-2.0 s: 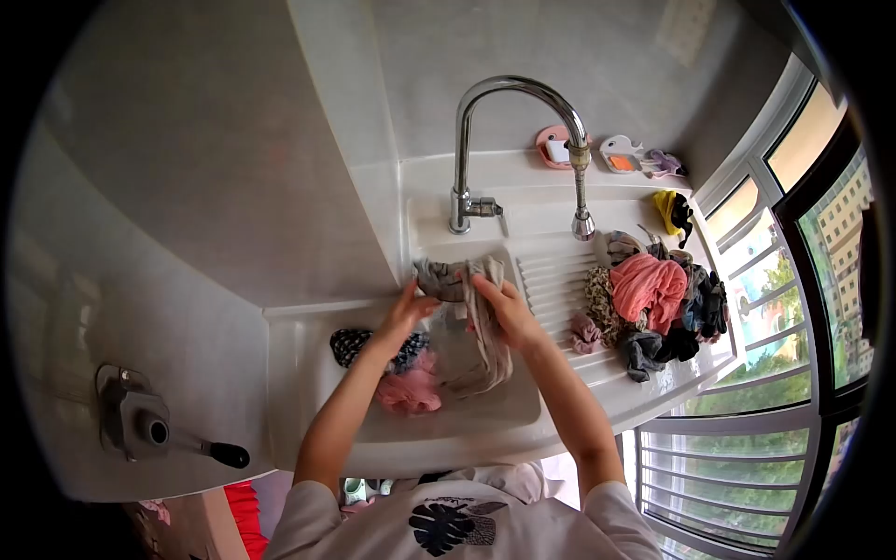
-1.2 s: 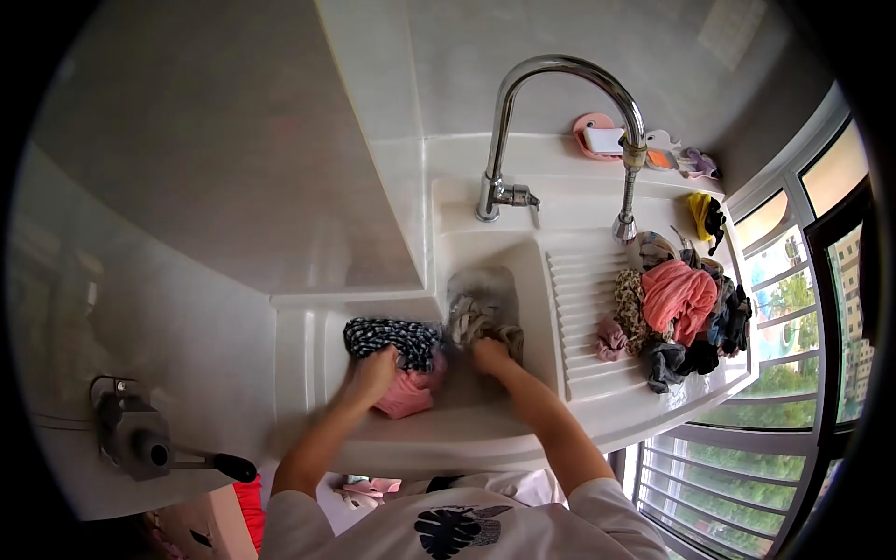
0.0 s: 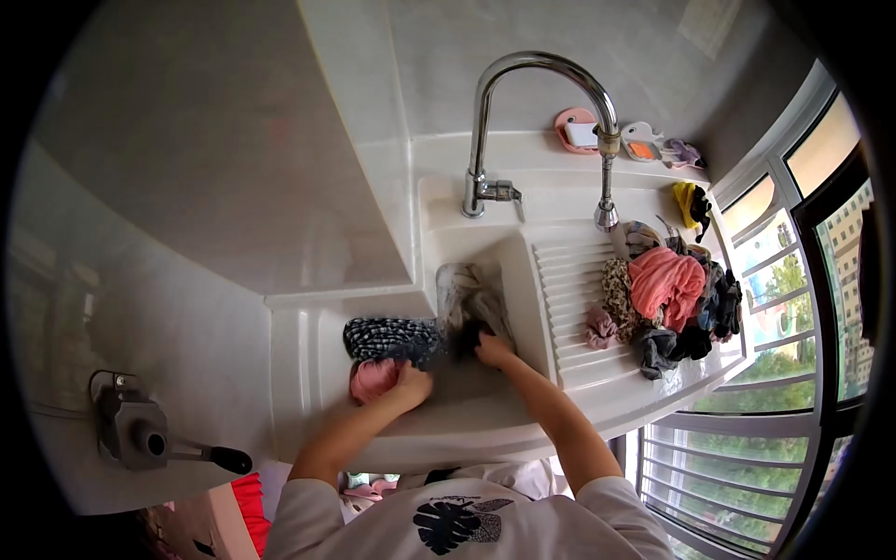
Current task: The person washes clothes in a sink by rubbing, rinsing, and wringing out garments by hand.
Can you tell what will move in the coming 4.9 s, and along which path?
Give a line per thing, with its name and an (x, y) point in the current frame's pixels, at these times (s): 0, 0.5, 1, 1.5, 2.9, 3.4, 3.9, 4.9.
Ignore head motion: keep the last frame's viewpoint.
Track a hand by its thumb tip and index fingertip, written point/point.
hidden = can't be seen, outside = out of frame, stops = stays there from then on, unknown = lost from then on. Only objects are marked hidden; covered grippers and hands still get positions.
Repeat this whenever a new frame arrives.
small black sock: (469, 337) (459, 348) (448, 357) (460, 354) (440, 350) (449, 345) (480, 310) (477, 311)
pink garment: (377, 381) (397, 382) stops
left hand: (429, 384)/(424, 383) (437, 358)/(429, 352) (441, 345)/(447, 349) (453, 356)/(456, 356) (442, 349)/(440, 358) (469, 365)/(464, 334) (451, 307)/(471, 296) (480, 309)/(494, 295)
right hand: (478, 341)/(485, 328) (473, 350)/(481, 346) (444, 369)/(454, 353) (471, 345)/(476, 345) (440, 338)/(447, 339) (450, 338)/(455, 333) (495, 295)/(501, 280) (489, 349)/(488, 334)

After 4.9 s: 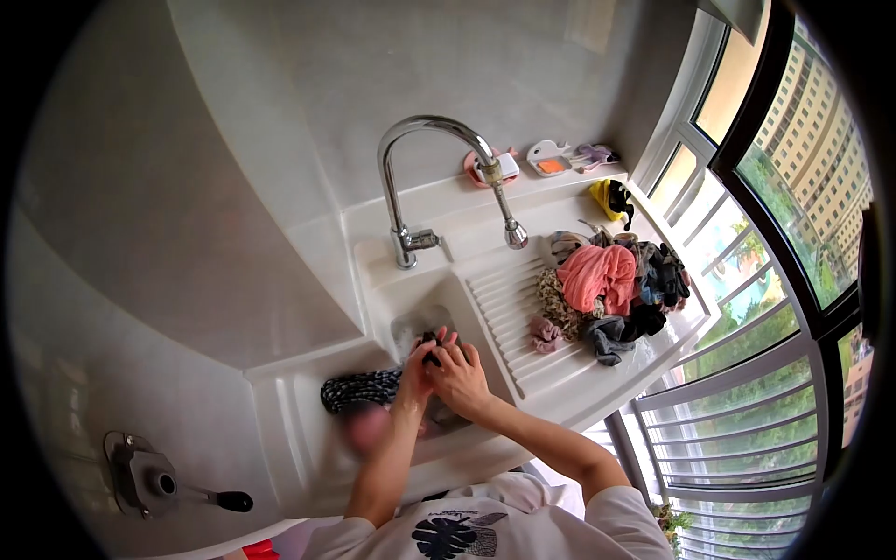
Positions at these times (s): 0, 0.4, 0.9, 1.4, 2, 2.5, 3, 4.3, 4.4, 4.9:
light grey garment: (437, 333) (437, 333) (437, 333) (437, 333) (435, 384) (436, 393) (417, 389) (407, 377) (411, 373) (417, 381)
small black sock: (431, 349) (420, 344) (412, 351) (574, 332) stops
left hand: (426, 343)/(437, 328) (442, 338)/(439, 333) (429, 333)/(430, 348) (437, 320)/(444, 324) (411, 401)/(412, 398) (410, 388)/(410, 383) (397, 379)/(401, 386) (375, 382)/(386, 379) (376, 385)/(388, 383) (411, 372)/(419, 374)
right hand: (439, 373)/(434, 360) (484, 392)/(486, 389) (484, 401)/(481, 390) (592, 330)/(597, 298) (421, 366)/(411, 360) (430, 384)/(430, 375) (410, 392)/(416, 393) (398, 392)/(404, 376) (396, 408)/(396, 389) (435, 371)/(431, 355)

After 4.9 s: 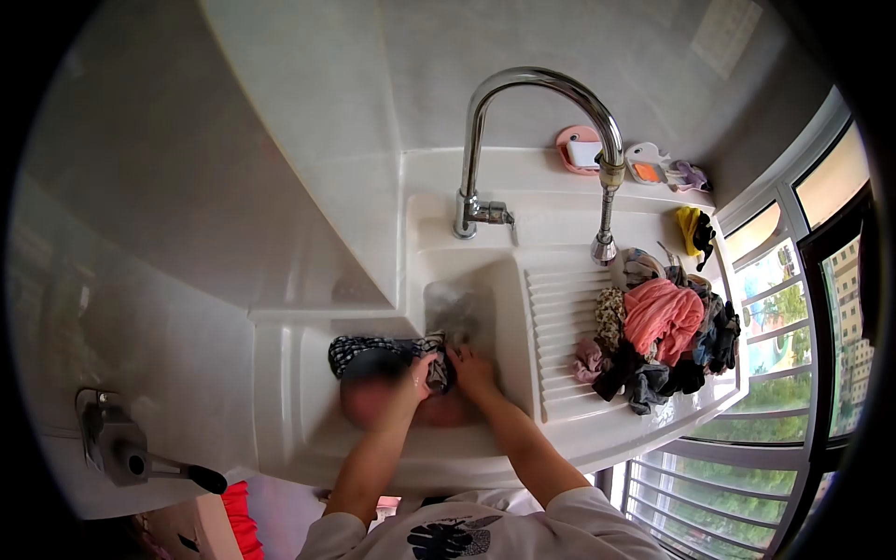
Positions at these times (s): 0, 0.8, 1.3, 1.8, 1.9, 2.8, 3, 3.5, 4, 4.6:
light grey garment: (437, 364) (434, 342) (440, 354) (429, 365) (440, 356) (437, 362) (438, 359) (439, 338) (441, 331) (440, 353)
left hand: (434, 351)/(441, 354) (420, 346)/(432, 346) (424, 359)/(425, 357) (424, 344)/(444, 346) (429, 339)/(449, 341) (425, 357)/(425, 356) (415, 352)/(420, 351) (413, 327)/(435, 316) (428, 330)/(447, 337) (432, 359)/(436, 358)
right hand: (459, 357)/(460, 337) (415, 351)/(423, 353) (464, 352)/(462, 334) (416, 395)/(417, 372) (408, 385)/(422, 378) (462, 360)/(452, 348) (448, 352)/(449, 344) (446, 317)/(452, 301) (421, 335)/(443, 340) (462, 350)/(462, 340)

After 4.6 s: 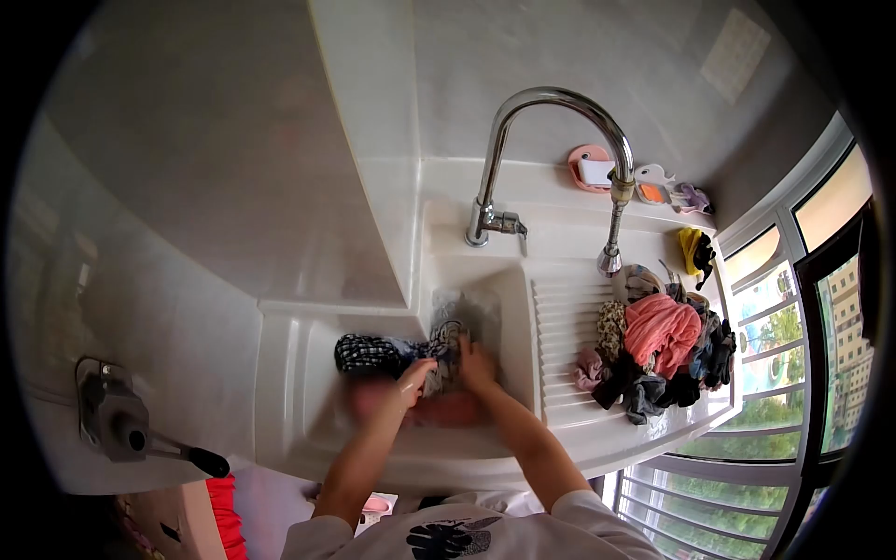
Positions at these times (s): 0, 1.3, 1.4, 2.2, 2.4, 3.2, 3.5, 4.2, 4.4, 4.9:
light grey garment: (444, 357) (456, 329) (458, 335) (446, 344) (448, 346) (446, 361) (448, 345) (445, 361) (449, 366) (458, 330)
left hand: (436, 361)/(439, 361) (428, 322)/(463, 313) (428, 318)/(462, 312) (429, 335)/(443, 333) (441, 353)/(442, 351) (435, 352)/(453, 347) (435, 344)/(455, 342) (435, 363)/(432, 351) (435, 362)/(432, 352) (431, 331)/(455, 321)
right hand: (465, 355)/(466, 346) (459, 351)/(468, 333) (437, 390)/(446, 370) (456, 329)/(468, 328) (461, 346)/(468, 334) (429, 388)/(436, 375) (435, 354)/(437, 357) (468, 342)/(472, 339) (468, 343)/(473, 340) (464, 331)/(471, 306)

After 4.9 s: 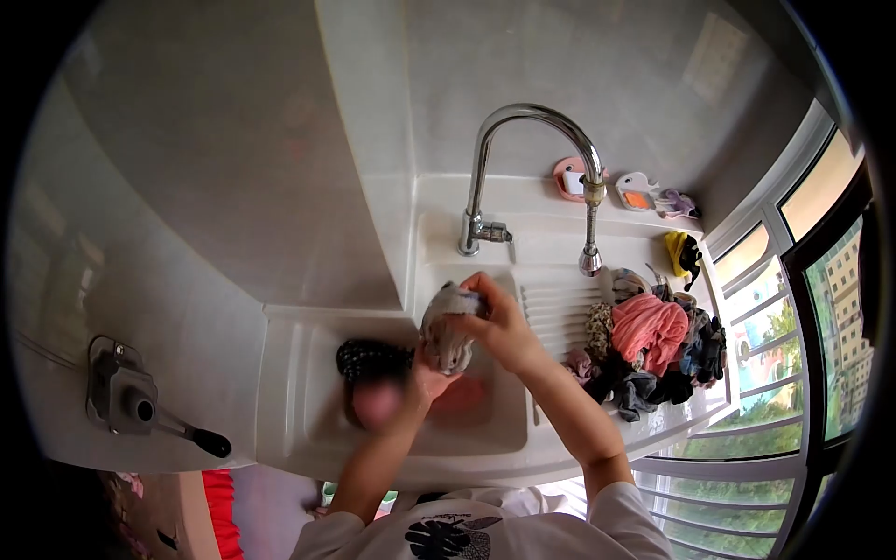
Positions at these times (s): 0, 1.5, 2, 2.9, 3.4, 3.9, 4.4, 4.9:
light grey garment: (449, 328) (442, 363) (442, 373) (447, 372) (455, 332) (444, 365) (438, 363) (450, 330)
left hand: (426, 334)/(449, 325) (417, 361)/(421, 355) (416, 356)/(418, 346) (438, 361)/(441, 349) (441, 346)/(460, 342) (442, 392)/(430, 367) (416, 346)/(442, 349) (430, 338)/(446, 335)
right hand: (451, 320)/(458, 297) (458, 346)/(465, 334) (455, 357)/(459, 351) (465, 356)/(463, 339) (470, 293)/(471, 270) (459, 361)/(465, 343) (418, 396)/(421, 383) (454, 309)/(466, 316)

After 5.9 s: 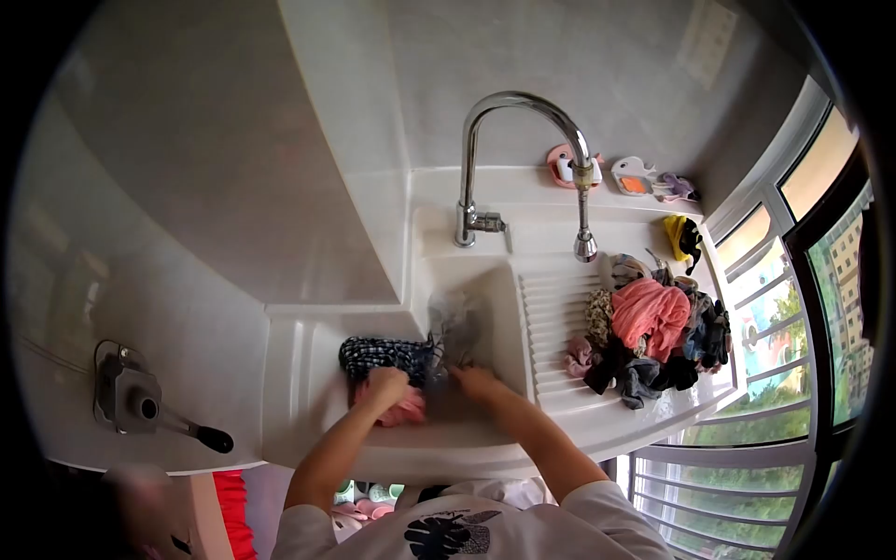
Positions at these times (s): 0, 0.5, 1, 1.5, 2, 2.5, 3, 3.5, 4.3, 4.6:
light grey garment: (445, 367) (462, 326) (487, 305) (469, 327) (480, 357) (461, 338) (458, 338) (516, 301) (607, 245) (607, 245)
pink garment: (396, 403) (403, 405) (403, 405) (403, 405) (403, 405) (403, 405) (403, 405) (403, 405) (440, 373) (450, 352)
left hand: (401, 388)/(398, 386) (477, 346)/(457, 293) (447, 318)/(454, 283) (444, 291)/(456, 270) (453, 335)/(473, 328) (443, 334)/(446, 322) (461, 354)/(457, 348) (432, 363)/(430, 342) (423, 350)/(416, 350) (434, 350)/(435, 351)
right hand: (461, 381)/(449, 367) (461, 304)/(461, 281) (549, 312)/(540, 280) (499, 306)/(463, 305) (481, 363)/(465, 358) (470, 360)/(466, 326) (469, 329)/(458, 322) (511, 318)/(529, 306) (457, 346)/(448, 328) (460, 338)/(473, 317)

